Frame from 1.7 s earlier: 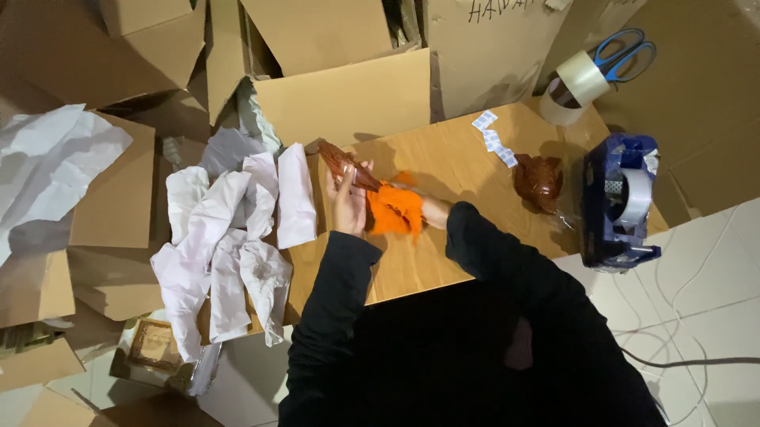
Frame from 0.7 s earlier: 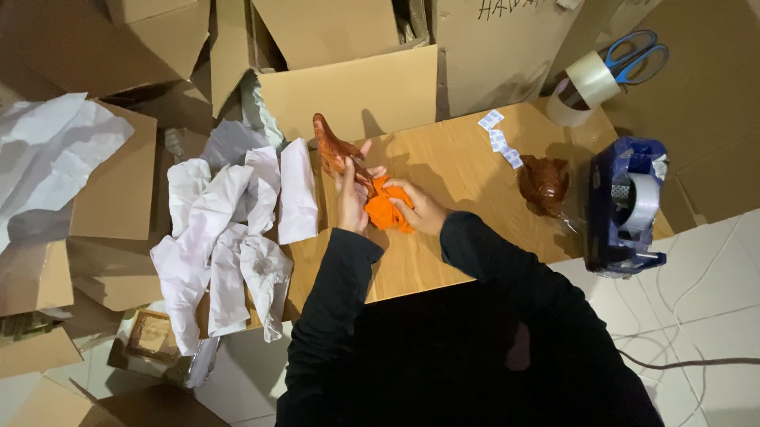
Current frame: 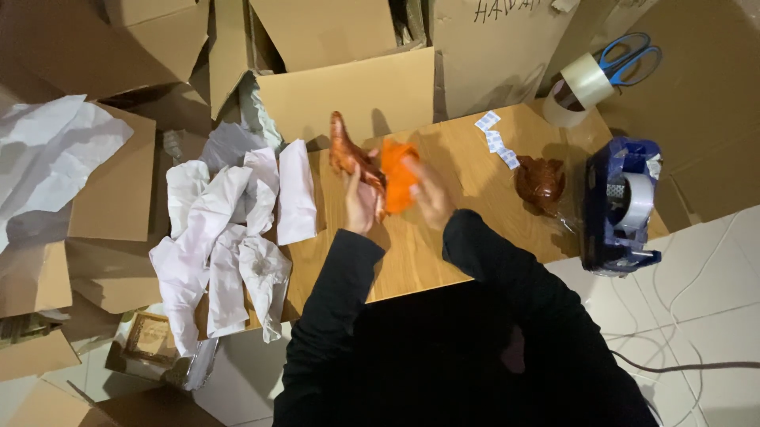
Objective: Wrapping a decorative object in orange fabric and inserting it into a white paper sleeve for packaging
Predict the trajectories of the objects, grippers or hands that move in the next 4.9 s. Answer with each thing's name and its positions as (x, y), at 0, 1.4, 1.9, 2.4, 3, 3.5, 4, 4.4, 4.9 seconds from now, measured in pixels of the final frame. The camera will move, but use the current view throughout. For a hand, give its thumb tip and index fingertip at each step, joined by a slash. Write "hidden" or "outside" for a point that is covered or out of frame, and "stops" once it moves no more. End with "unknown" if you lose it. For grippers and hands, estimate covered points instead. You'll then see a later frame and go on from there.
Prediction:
carved wooden whale figurine: (354, 161) (400, 182) (398, 190) (409, 196) (409, 207) (408, 194) (408, 191) (407, 193) (414, 195)
orange cloth: (398, 176) (414, 171) (413, 152) (421, 167) (427, 181) (423, 163) (427, 181) (433, 172) (440, 170)
left hand: (351, 162)/(356, 156) (409, 183)/(394, 159) (417, 196)/(399, 158) (428, 205)/(420, 175) (424, 221)/(426, 206) (429, 209)/(422, 172) (420, 206)/(421, 176) (413, 201)/(420, 176) (420, 201)/(425, 180)
right hand: (422, 180)/(414, 154) (408, 182)/(403, 164) (408, 180)/(398, 164) (416, 172)/(410, 167) (401, 189)/(416, 194) (446, 156)/(435, 141) (427, 154)/(438, 174) (441, 142)/(448, 172) (452, 142)/(450, 168)

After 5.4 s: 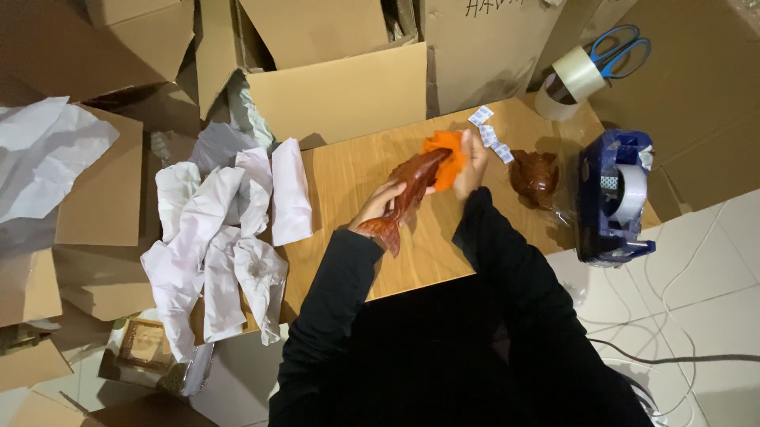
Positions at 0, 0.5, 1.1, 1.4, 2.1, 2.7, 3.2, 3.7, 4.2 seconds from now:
carved wooden whale figurine: (412, 184) (410, 193) (417, 185) (403, 173) (392, 174) (382, 173) (393, 179) (390, 185) (406, 187)
orange cloth: (446, 158) (430, 164) (444, 160) (419, 169) (415, 172) (403, 171) (413, 143) (391, 143) (421, 155)
left hand: (415, 182)/(415, 173) (410, 186)/(427, 183) (412, 189)/(425, 183) (409, 182)/(410, 165) (396, 171)/(389, 165) (377, 162)/(383, 162) (388, 172)/(371, 155) (397, 187)/(376, 155) (410, 211)/(393, 163)
right hand: (471, 126)/(454, 139) (436, 140)/(434, 154) (462, 129)/(438, 138) (422, 136)/(416, 141) (409, 165)/(410, 156) (401, 182)/(406, 160) (419, 167)/(417, 141) (394, 187)/(381, 168) (417, 157)/(415, 144)

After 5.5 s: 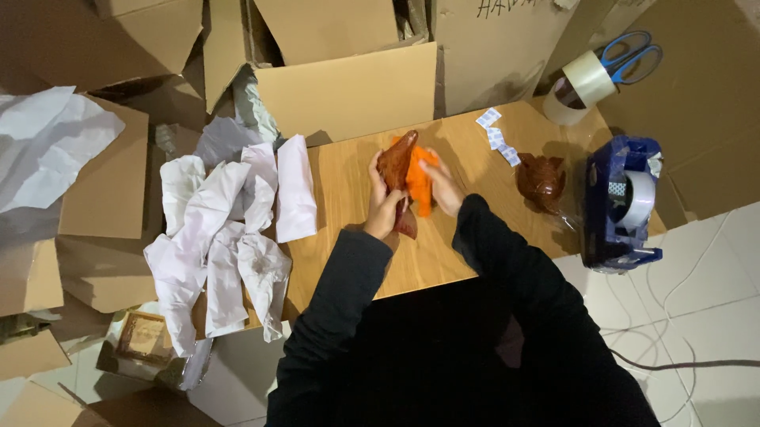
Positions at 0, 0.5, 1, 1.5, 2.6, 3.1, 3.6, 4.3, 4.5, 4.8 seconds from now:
carved wooden whale figurine: (395, 172) (411, 173) (409, 189) (386, 174) (370, 186) (381, 195) (375, 185) (369, 189) (372, 180) (385, 183)
orange cloth: (420, 178) (431, 173) (424, 167) (429, 173) (399, 201) (395, 166) (390, 191) (390, 207) (393, 197) (407, 183)
left hand: (404, 188)/(383, 152) (402, 172)/(396, 152) (410, 177)/(397, 182) (379, 159)/(371, 153) (352, 157)/(346, 160) (358, 158)/(358, 154) (360, 158)/(366, 160) (354, 162)/(357, 158) (355, 156)/(359, 150) (369, 160)/(359, 145)
right hand: (417, 157)/(420, 152) (426, 160)/(433, 156) (418, 162)/(428, 159) (428, 150)/(437, 144) (399, 186)/(395, 176) (404, 171)/(407, 157) (394, 203)/(399, 202) (392, 215)/(397, 205) (392, 207)/(401, 198) (403, 182)/(411, 180)

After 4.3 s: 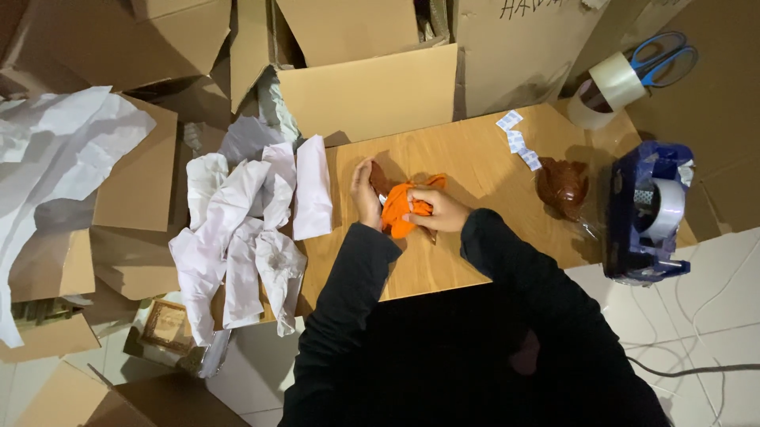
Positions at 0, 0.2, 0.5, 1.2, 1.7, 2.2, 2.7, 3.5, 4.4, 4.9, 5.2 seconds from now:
carved wooden whale figurine: (384, 190) (387, 180) (399, 184) (406, 194) (405, 187) (408, 190) (395, 186) (394, 173) (376, 174) (388, 170) (371, 165)
orange cloth: (404, 208) (407, 198) (421, 184) (417, 183) (455, 160) (422, 172) (431, 170) (414, 200) (423, 207) (437, 215) (469, 168)
left hand: (369, 162)/(372, 158) (370, 157)/(375, 151) (384, 161)/(374, 146) (401, 165)/(393, 143) (400, 169)/(386, 144) (406, 170)/(397, 146) (386, 164)/(378, 143) (391, 162)/(375, 145) (370, 159)/(357, 160) (389, 163)/(360, 148) (369, 159)/(337, 151)
right hand: (406, 216)/(411, 206) (405, 208)/(414, 199) (417, 184)/(425, 181) (422, 185)/(419, 168) (462, 150)/(477, 133) (415, 176)/(410, 160) (443, 164)/(450, 158) (404, 205)/(405, 176) (435, 160)/(430, 158) (442, 154)/(438, 182) (495, 135)/(501, 134)

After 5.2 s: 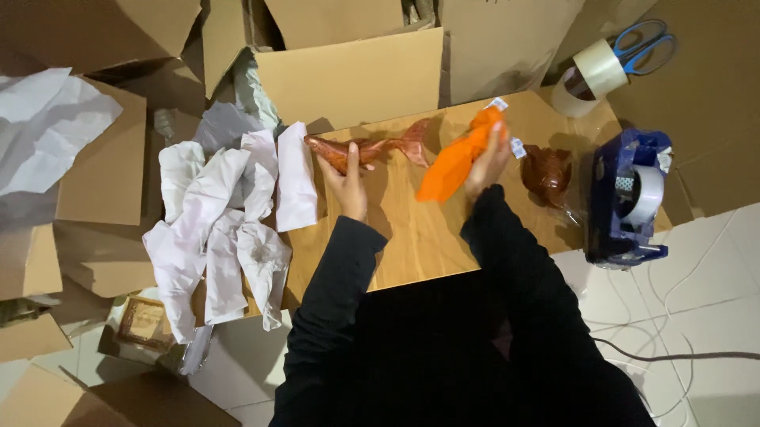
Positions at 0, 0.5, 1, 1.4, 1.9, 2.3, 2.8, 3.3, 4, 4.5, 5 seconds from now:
carved wooden whale figurine: (360, 152) (375, 155) (364, 169) (372, 174) (387, 181) (405, 185) (405, 188) (419, 180) (416, 155) (423, 167) (411, 154)
orange cloth: (460, 157) (424, 156) (429, 172) (400, 179) (397, 172) (420, 132) (426, 146) (451, 169) (438, 163) (449, 142) (428, 175)
left hand: (358, 145)/(324, 137) (380, 152)/(360, 144) (352, 140)/(355, 146) (362, 153)/(387, 155) (386, 151)/(404, 154) (394, 158)/(408, 159) (388, 153)/(416, 158) (429, 189)/(427, 170) (424, 175)/(427, 169) (415, 167)/(429, 191) (407, 161)/(417, 190)
right hand: (486, 122)/(491, 122) (412, 172)/(409, 170) (431, 176)/(427, 160) (389, 202)/(373, 189) (392, 199)/(376, 181) (411, 164)/(406, 139) (414, 165)/(413, 149) (462, 125)/(457, 158) (425, 141)/(426, 154) (441, 168)/(445, 137) (423, 152)/(419, 137)

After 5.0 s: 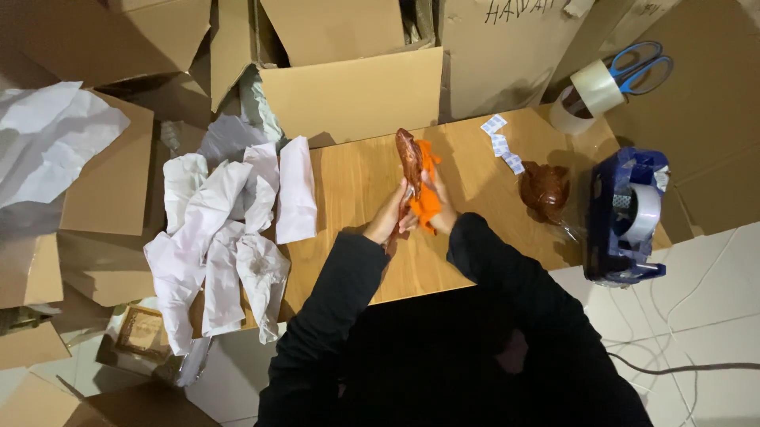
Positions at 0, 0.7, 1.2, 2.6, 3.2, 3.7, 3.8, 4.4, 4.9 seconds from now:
carved wooden whale figurine: (410, 170) (403, 179) (385, 175) (389, 174) (383, 171) (395, 175) (396, 174) (370, 171) (396, 180)
orange cloth: (426, 190) (423, 186) (426, 182) (429, 186) (422, 177) (428, 180) (428, 180) (407, 199) (407, 210)
left hand: (405, 176)/(415, 204) (393, 174)/(408, 199) (379, 165)/(381, 206) (376, 176)/(398, 161) (377, 158)/(411, 175) (381, 171)/(396, 190) (380, 182)/(392, 197) (358, 177)/(365, 164) (382, 183)/(383, 167)
right hand: (421, 167)/(418, 152) (423, 171)/(428, 160) (433, 163)/(439, 151) (397, 202)/(411, 192) (419, 179)/(425, 161) (417, 178)/(421, 170) (418, 176)/(421, 172) (423, 181)/(415, 179) (399, 200)/(406, 205)

